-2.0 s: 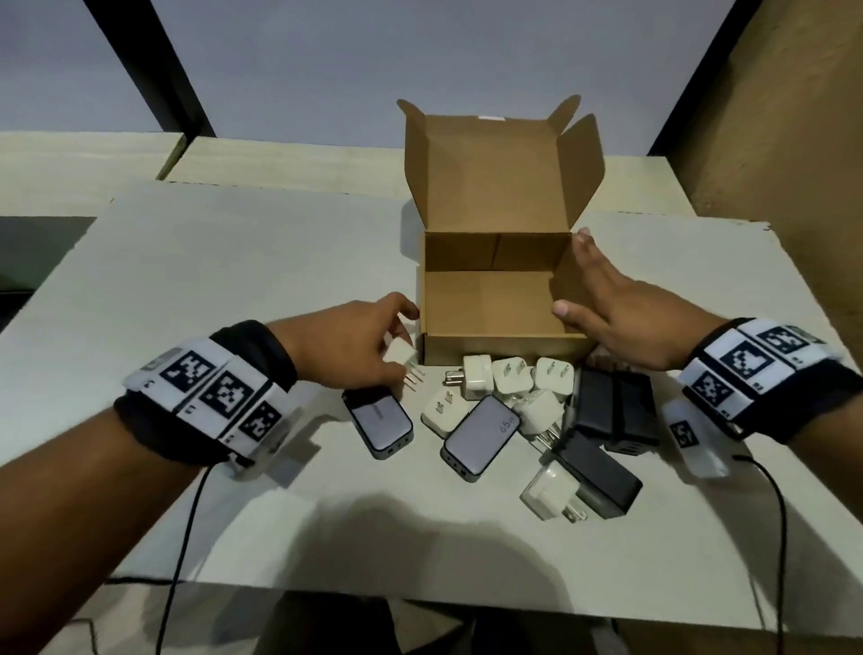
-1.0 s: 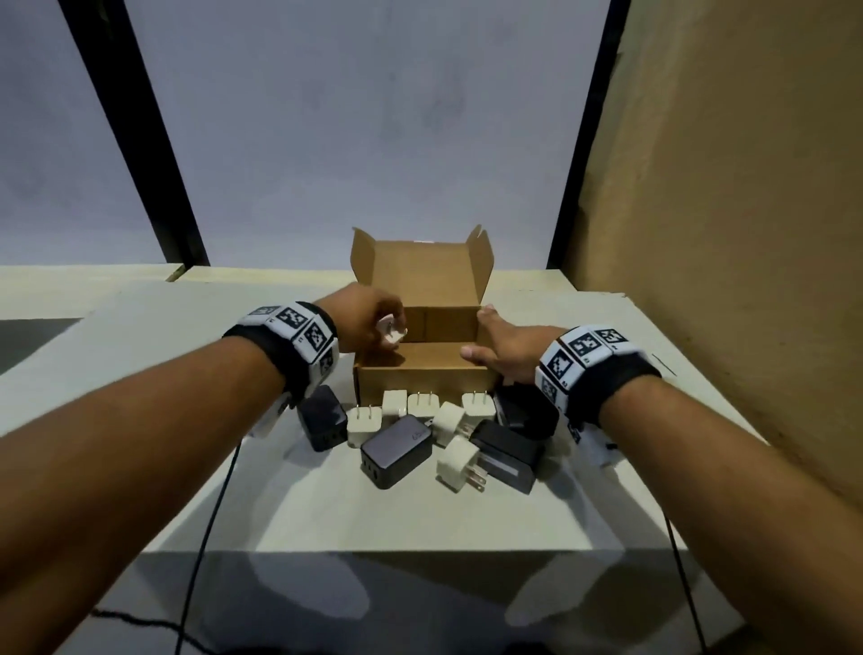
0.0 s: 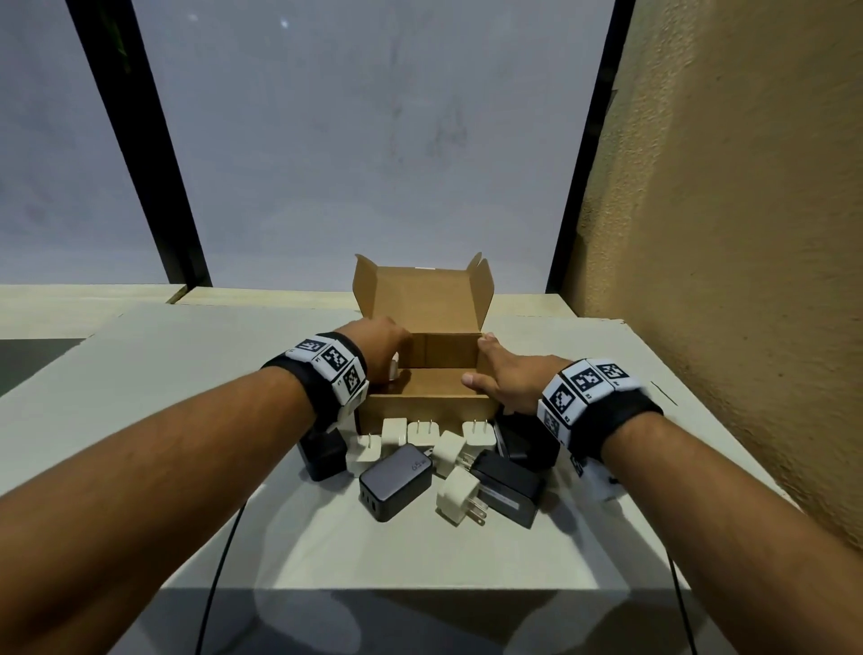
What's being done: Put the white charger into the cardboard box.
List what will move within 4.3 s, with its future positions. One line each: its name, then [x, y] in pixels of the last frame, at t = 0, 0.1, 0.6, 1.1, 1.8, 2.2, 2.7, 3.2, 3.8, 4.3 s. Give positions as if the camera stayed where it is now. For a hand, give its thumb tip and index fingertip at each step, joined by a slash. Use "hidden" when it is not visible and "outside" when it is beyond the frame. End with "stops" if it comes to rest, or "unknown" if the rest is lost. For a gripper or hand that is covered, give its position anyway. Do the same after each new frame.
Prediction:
left hand: [405, 377]/[404, 356] [396, 373]/[403, 353] [406, 383]/[411, 370] [400, 369]/[395, 364] [398, 367]/[393, 354] [405, 370]/[391, 359] [395, 365]/[393, 360] [397, 359]/[397, 347] [393, 366]/[399, 355] [396, 360]/[376, 354]
right hand: [463, 374]/[478, 338] [464, 374]/[479, 338] [464, 372]/[480, 336] [461, 369]/[482, 336] [451, 379]/[483, 334] [432, 382]/[470, 335] [432, 379]/[470, 332] [437, 382]/[475, 332] stops

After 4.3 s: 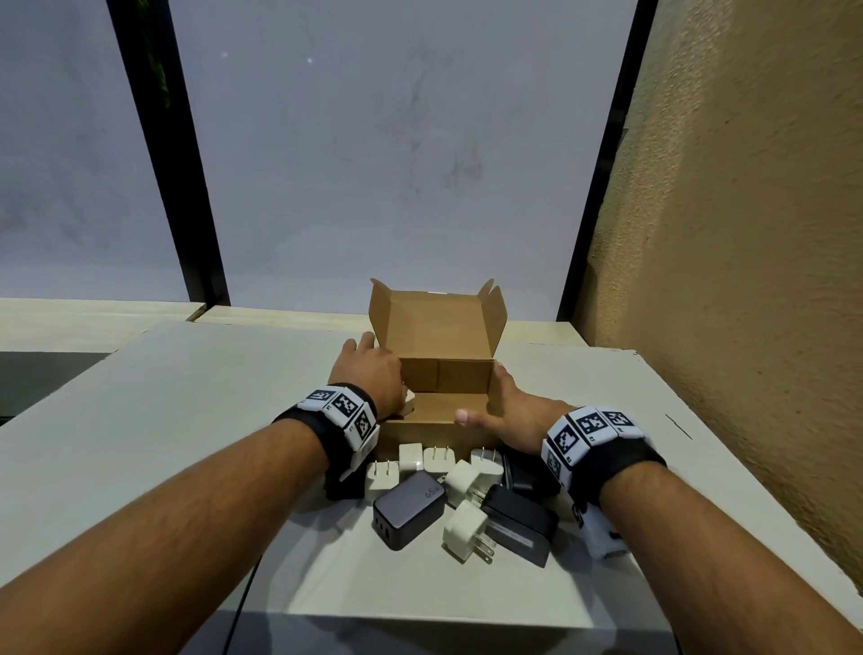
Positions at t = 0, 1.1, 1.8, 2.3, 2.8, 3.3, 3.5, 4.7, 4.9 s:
white plug adapter: [410, 458] hidden [415, 459] [424, 399] [426, 363] [427, 382] [428, 392] stops
left hand: [410, 384]/[390, 378] [421, 463]/[434, 450] [416, 463]/[425, 457] [423, 422]/[428, 380] [439, 389]/[431, 343] [435, 398]/[436, 373] [439, 398]/[432, 386] [418, 377]/[434, 364] [412, 437]/[406, 428]

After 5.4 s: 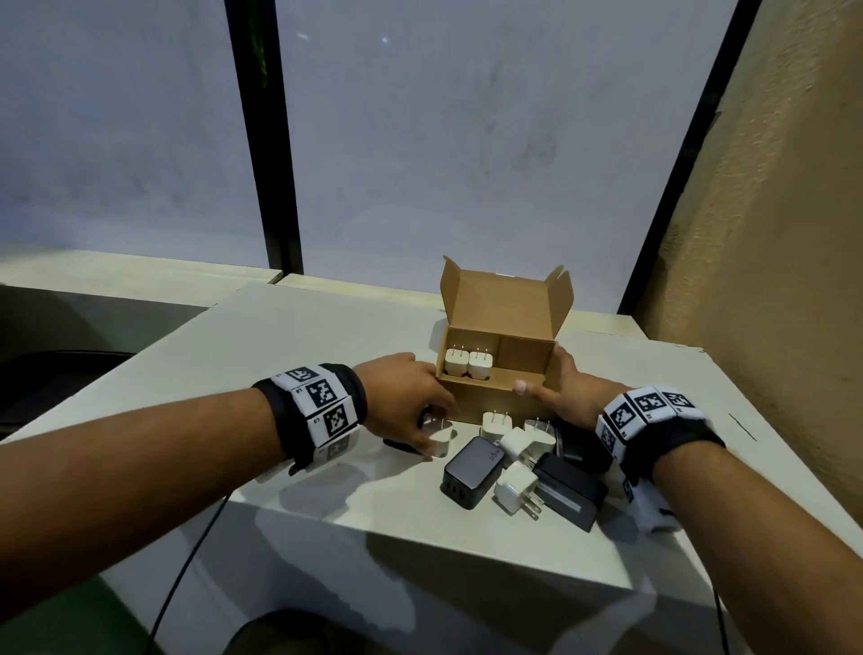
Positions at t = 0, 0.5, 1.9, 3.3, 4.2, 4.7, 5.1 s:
white plug adapter: [438, 438] [485, 356] hidden [505, 369] stops
white plug adapter: [496, 427] [496, 427] [496, 427] [496, 427] [488, 376] [505, 354] [538, 354]
left hand: [445, 452]/[457, 417] [488, 363]/[494, 335] [519, 373]/[518, 365] [477, 426]/[480, 411] [486, 388]/[500, 356] [500, 361]/[516, 339] [535, 364]/[549, 343]

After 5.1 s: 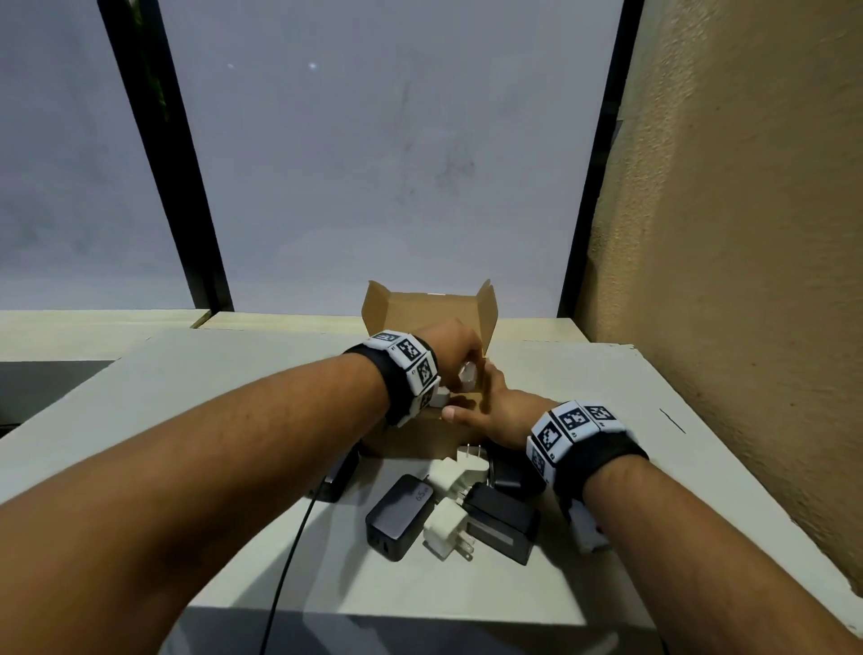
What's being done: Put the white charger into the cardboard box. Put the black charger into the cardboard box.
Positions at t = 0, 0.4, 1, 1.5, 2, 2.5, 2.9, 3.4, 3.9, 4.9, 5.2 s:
white plug adapter: [468, 374] [471, 391] [471, 394] [465, 396] stops
dark grey multi-port charger: [337, 475] [337, 475] [337, 475] [337, 475] [337, 475] [322, 468] [318, 470] [369, 384] [376, 383] [386, 393] [386, 396]
left hand: [464, 386]/[478, 360] [456, 398]/[463, 374] [465, 385]/[470, 372] [454, 402]/[458, 386] [430, 378]/[444, 369] [344, 500]/[370, 394] [323, 500]/[362, 387] [376, 420]/[397, 358] [389, 411]/[391, 357] [387, 404]/[393, 378] [388, 401]/[395, 381]

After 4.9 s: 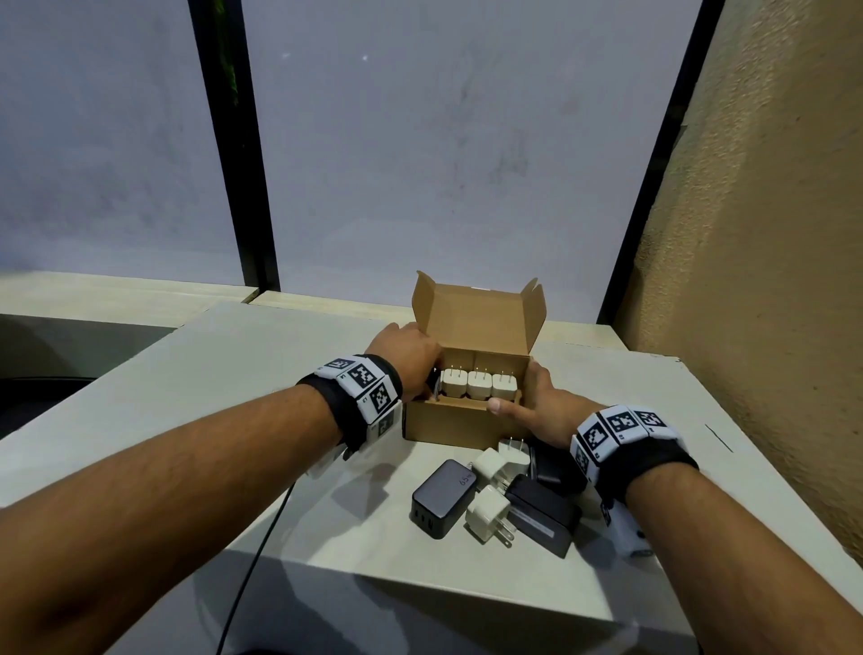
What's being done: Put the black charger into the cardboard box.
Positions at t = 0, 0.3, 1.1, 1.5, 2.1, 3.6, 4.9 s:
dark grey multi-port charger: [444, 498] [444, 498] [444, 498] [444, 498] [438, 483] [452, 364] [454, 387]
left hand: [432, 392]/[438, 367] [433, 389]/[440, 370] [431, 393]/[428, 385] [460, 466]/[488, 428] [423, 514]/[457, 453] [457, 395]/[454, 333] [448, 400]/[459, 389]

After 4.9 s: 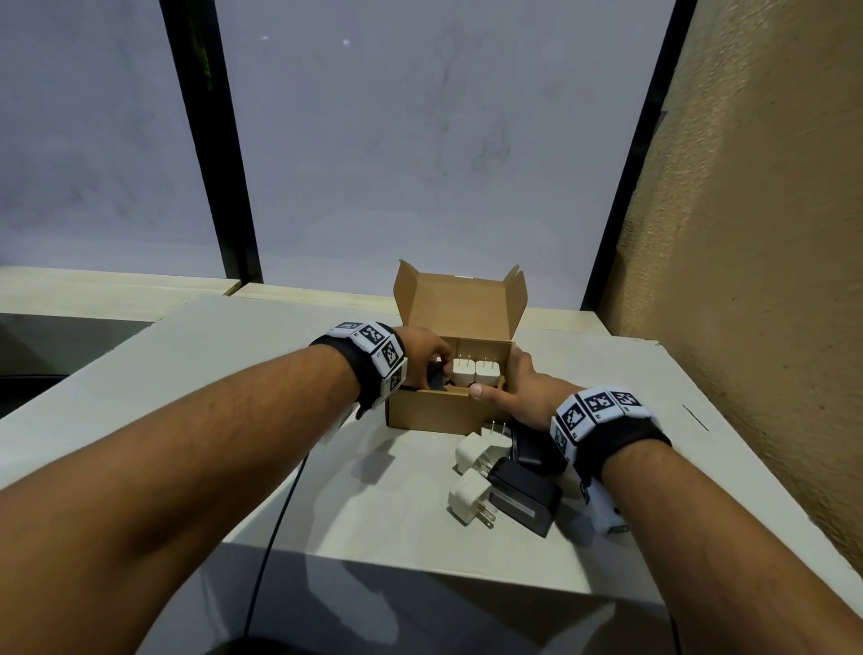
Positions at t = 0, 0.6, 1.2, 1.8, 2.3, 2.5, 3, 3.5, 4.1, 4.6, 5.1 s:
black charger with label strip: [523, 496] [523, 496] [523, 496] [545, 502] [515, 501] [495, 493] [479, 477] [497, 428] [462, 355] [457, 366] [455, 372]
left hand: [431, 387]/[443, 376] [428, 378]/[445, 385] [433, 384]/[449, 383] [555, 505]/[564, 475] [523, 526]/[521, 484] [504, 510]/[503, 473] [495, 499]/[487, 403] [506, 475]/[500, 370] [469, 390]/[462, 304] [459, 391]/[458, 346] [454, 396]/[458, 359]

